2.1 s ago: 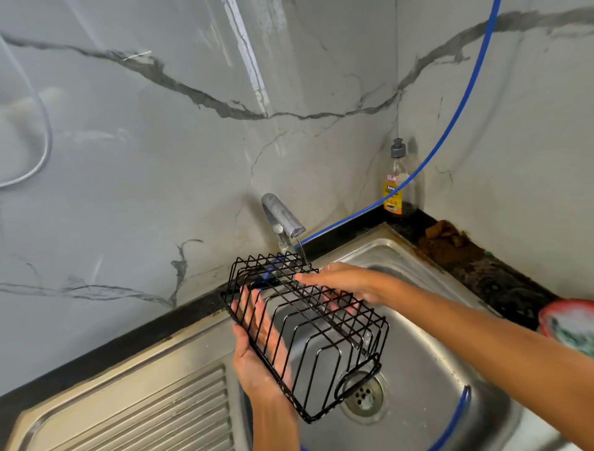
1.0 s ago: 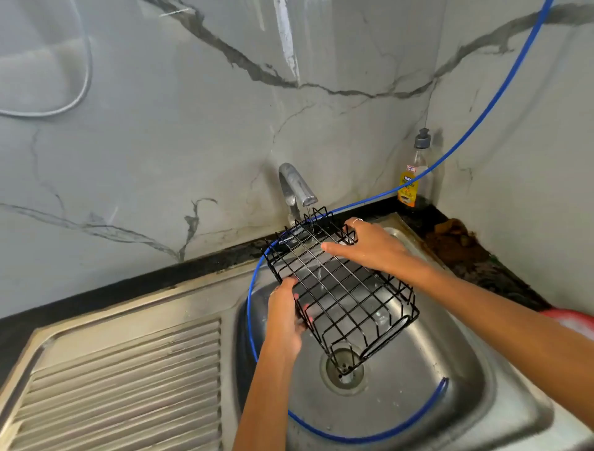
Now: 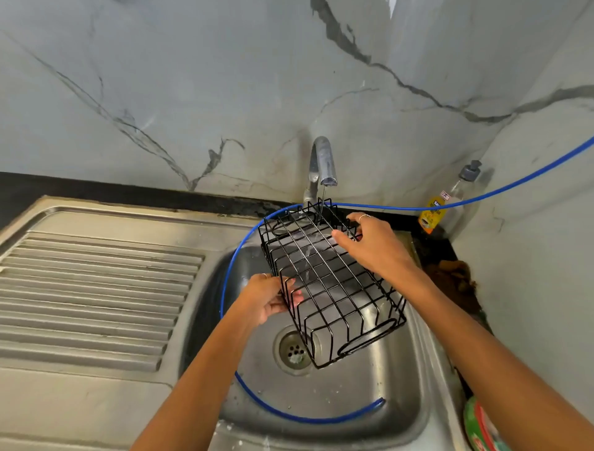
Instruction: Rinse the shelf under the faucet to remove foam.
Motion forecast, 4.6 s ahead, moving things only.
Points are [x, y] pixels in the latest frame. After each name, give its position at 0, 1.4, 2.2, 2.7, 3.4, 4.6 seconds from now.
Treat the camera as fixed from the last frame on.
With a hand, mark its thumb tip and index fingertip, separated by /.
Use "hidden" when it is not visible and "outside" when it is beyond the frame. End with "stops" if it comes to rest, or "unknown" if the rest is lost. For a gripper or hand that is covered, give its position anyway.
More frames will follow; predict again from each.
black wire shelf basket: [331, 281] [331, 276] [333, 278] [317, 264] [300, 251] [359, 260]
left hand: [287, 285]/[291, 284] [304, 253]/[306, 261] [317, 251]/[295, 258] [293, 251]/[299, 259] [273, 252]/[273, 256] [313, 245]/[329, 238]
right hand: [331, 230]/[348, 212] [306, 223]/[305, 195] [325, 275]/[319, 240] [290, 224]/[283, 200] [354, 215]/[334, 205] [387, 219]/[365, 210]

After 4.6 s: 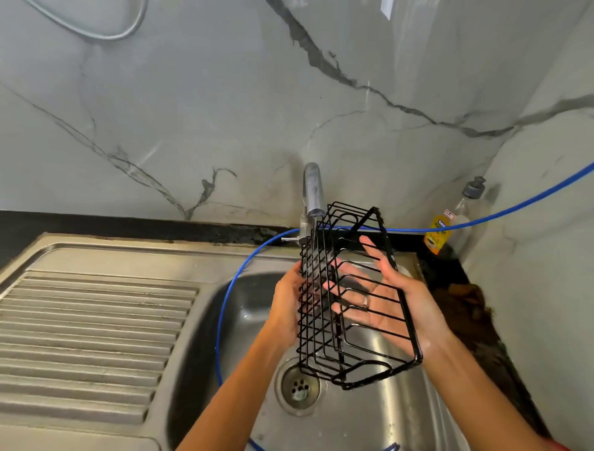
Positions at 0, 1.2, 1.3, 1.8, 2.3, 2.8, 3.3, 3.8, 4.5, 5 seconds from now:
black wire shelf basket: [355, 294] [346, 278] [347, 275] [342, 273] [344, 274] [344, 278] [340, 286] [331, 310] [301, 357] [284, 360]
left hand: [307, 277]/[324, 269] [325, 227]/[340, 243] [324, 224]/[340, 240] [312, 224]/[333, 241] [318, 217]/[333, 236] [314, 213]/[332, 234] [301, 209]/[327, 232] [279, 220]/[307, 246] [282, 292]/[261, 272] [262, 296]/[226, 276]
right hand: [381, 251]/[358, 241] [353, 245]/[337, 227] [354, 242]/[338, 224] [346, 243]/[331, 227] [351, 244]/[334, 228] [348, 248]/[331, 232] [344, 255]/[326, 241] [310, 280]/[297, 264] [297, 318]/[284, 324] [317, 248]/[310, 255]

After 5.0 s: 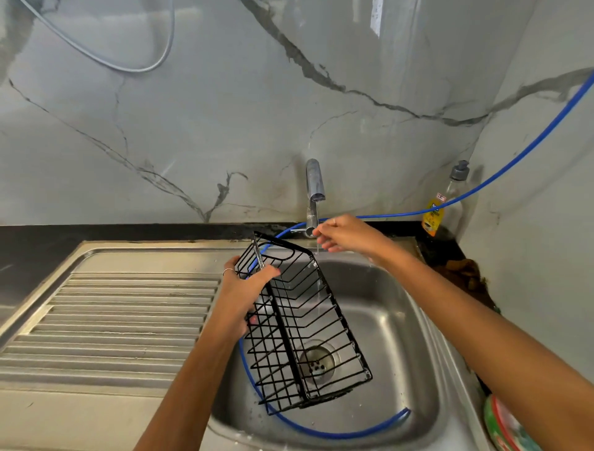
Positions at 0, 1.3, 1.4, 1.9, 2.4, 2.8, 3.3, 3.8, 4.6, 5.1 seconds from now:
black wire shelf basket: [299, 325] [292, 318] [290, 315] [274, 293] [272, 285] [270, 279] [265, 270] [258, 257] [244, 237] [248, 233]
left hand: [277, 270]/[245, 259] [284, 266]/[243, 246] [282, 265]/[241, 244] [270, 249]/[223, 225] [270, 246]/[224, 218] [269, 243]/[224, 213] [266, 237]/[218, 207] [259, 231]/[205, 202] [244, 227]/[188, 199] [241, 230]/[187, 199]
right hand: [321, 228]/[315, 237] [297, 231]/[299, 243] [296, 221]/[297, 243] [294, 218]/[296, 244] [292, 224]/[295, 246] [293, 226]/[296, 250] [294, 229]/[297, 253] [294, 232]/[298, 256] [294, 237]/[299, 260] [293, 242]/[299, 266]

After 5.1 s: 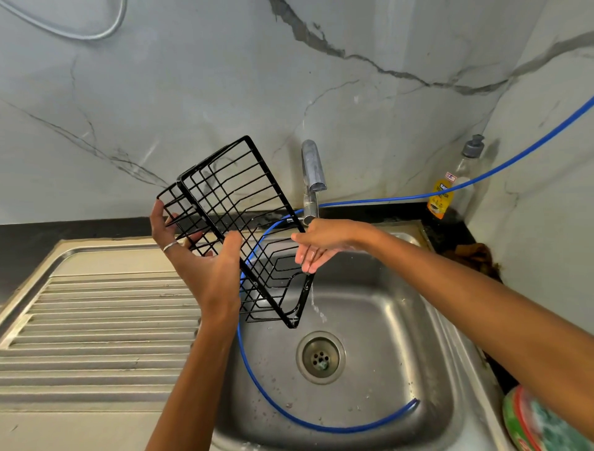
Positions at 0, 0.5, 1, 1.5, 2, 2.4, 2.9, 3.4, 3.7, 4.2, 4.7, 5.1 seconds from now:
black wire shelf basket: [239, 231] [225, 219] [236, 212] [243, 210] [264, 263] [272, 300] [252, 264] [240, 237] [250, 251] [244, 260] [249, 268] [261, 283]
left hand: [231, 231]/[162, 199] [224, 223]/[148, 198] [238, 226]/[164, 195] [264, 227]/[167, 204] [182, 279]/[205, 281] [225, 315]/[219, 302] [232, 240]/[181, 219] [237, 220]/[177, 181] [252, 243]/[189, 191] [236, 261]/[169, 208] [230, 249]/[172, 226] [238, 263]/[195, 245]
right hand: [291, 235]/[299, 261] [302, 253]/[310, 252] [306, 251]/[303, 254] [313, 245]/[309, 244] [329, 226]/[322, 233] [312, 220]/[306, 226] [302, 228]/[304, 227] [307, 261]/[293, 246] [312, 262]/[304, 255] [304, 262]/[299, 255] [304, 245]/[328, 244] [294, 219]/[294, 237]

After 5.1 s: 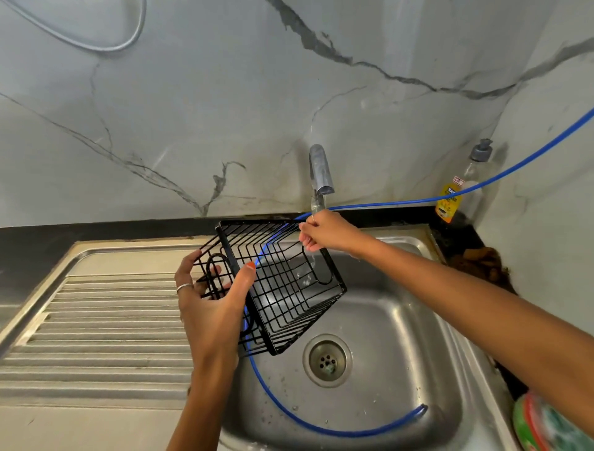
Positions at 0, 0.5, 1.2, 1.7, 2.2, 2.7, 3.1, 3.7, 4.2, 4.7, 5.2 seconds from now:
black wire shelf basket: [269, 284] [282, 286] [284, 300] [315, 301] [299, 291] [311, 308] [313, 303] [360, 297] [359, 295] [331, 301] [320, 292]
left hand: [247, 264]/[207, 246] [253, 267]/[215, 251] [217, 305]/[242, 308] [249, 295]/[264, 299] [240, 296]/[260, 302] [255, 318]/[283, 331] [261, 318]/[298, 337] [306, 296]/[336, 319] [304, 296]/[336, 322] [273, 308]/[307, 328] [259, 320]/[299, 323]
right hand: [301, 222]/[301, 239] [304, 229]/[304, 243] [308, 208]/[305, 229] [291, 189]/[286, 211] [288, 206]/[292, 228] [303, 211]/[309, 231] [323, 214]/[321, 233] [312, 213]/[314, 239] [304, 221]/[305, 246] [318, 223]/[329, 242] [263, 315]/[261, 281]

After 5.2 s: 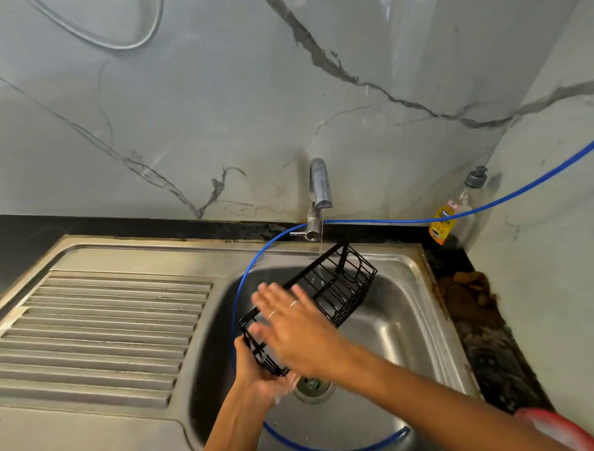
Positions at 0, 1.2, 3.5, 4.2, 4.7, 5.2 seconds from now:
black wire shelf basket: [311, 305] [325, 306] [340, 298] [323, 300] [351, 299] [329, 297]
left hand: [247, 329]/[287, 335] [275, 259]/[273, 253] [355, 212]/[353, 192] [296, 229]/[292, 222] [321, 242]/[341, 237] [302, 242]/[325, 240]
right hand: [253, 326]/[253, 290] [358, 271]/[363, 300] [380, 294]/[376, 317] unknown

